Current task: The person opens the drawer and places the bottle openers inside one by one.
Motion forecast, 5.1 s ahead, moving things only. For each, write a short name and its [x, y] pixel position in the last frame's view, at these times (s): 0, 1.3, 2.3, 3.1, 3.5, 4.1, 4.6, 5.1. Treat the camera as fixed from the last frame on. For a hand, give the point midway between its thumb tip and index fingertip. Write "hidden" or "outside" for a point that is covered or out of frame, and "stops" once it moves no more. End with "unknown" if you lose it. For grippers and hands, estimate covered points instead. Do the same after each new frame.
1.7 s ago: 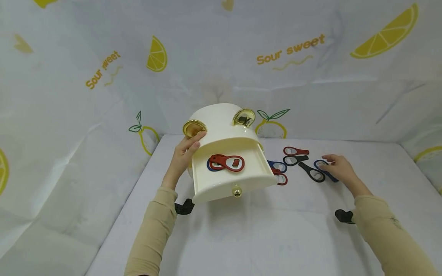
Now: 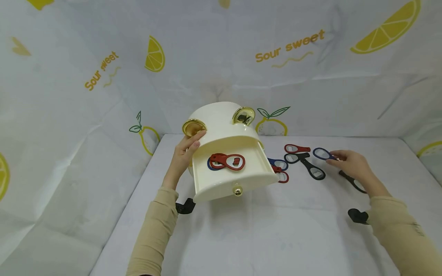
blue bottle opener: [327, 156] [260, 148] [231, 159] stops
right hand: [335, 157] [268, 150] [238, 161] [247, 155] [256, 172] [250, 196] [245, 196] [242, 189]

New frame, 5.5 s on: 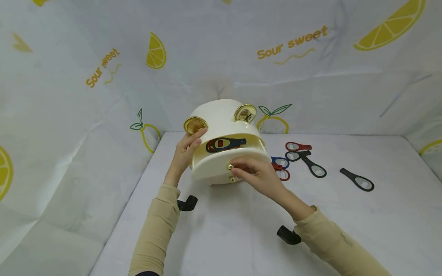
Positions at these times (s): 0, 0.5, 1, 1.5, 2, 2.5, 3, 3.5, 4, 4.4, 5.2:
cream arched top drawer with gold knob: [229, 158] [227, 151] stops
cream rectangular middle drawer with gold knob: [232, 180] [232, 180] [232, 180] [232, 180] [232, 180] [228, 167] [228, 168] [230, 168] [232, 174] [233, 178] [234, 181]
right hand: [237, 170] [233, 155] [232, 153] [231, 154] [239, 166] [237, 169] [236, 171] [239, 180] [243, 191] [245, 196] [247, 204]

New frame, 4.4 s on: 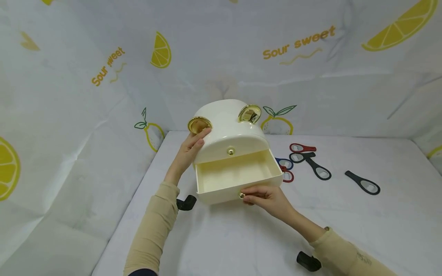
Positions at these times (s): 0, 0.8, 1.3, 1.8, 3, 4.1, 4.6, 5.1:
right hand: [249, 197] [251, 206] [253, 208] [251, 212] [255, 209] [316, 169] [320, 160] [325, 167]

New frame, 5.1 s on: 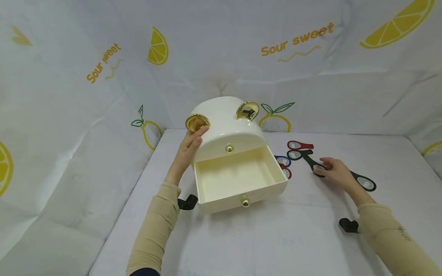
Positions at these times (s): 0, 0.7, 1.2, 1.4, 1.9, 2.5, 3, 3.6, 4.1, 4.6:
black bottle opener: [316, 166] [318, 167] [321, 161] [318, 157] [291, 141] [254, 153] [232, 169] [234, 179] stops
right hand: [322, 164] [325, 170] [328, 166] [325, 161] [301, 148] [266, 159] [243, 173] [243, 181] stops

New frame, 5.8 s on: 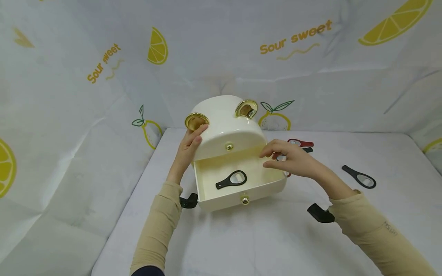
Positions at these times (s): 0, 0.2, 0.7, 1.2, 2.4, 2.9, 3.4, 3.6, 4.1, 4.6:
black bottle opener: [360, 177] [360, 177] [360, 177] [360, 177] [355, 173] [330, 154] [290, 151] [273, 152] [239, 163] [233, 176]
right hand: [269, 162] [286, 159] [337, 160] [365, 170] [368, 178] [344, 162] [305, 157] [288, 157] [253, 167] [244, 177]

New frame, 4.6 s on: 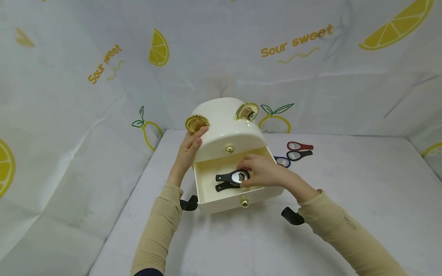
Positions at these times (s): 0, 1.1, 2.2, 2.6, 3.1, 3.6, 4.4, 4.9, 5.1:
red bottle opener: [287, 174] [287, 174] [287, 174] [287, 174] [287, 174] [286, 174] [291, 177] [297, 162] [298, 153]
right hand: [244, 179] [244, 180] [279, 150] [287, 156] [292, 171] [292, 175] [302, 179] [312, 167] [313, 158]

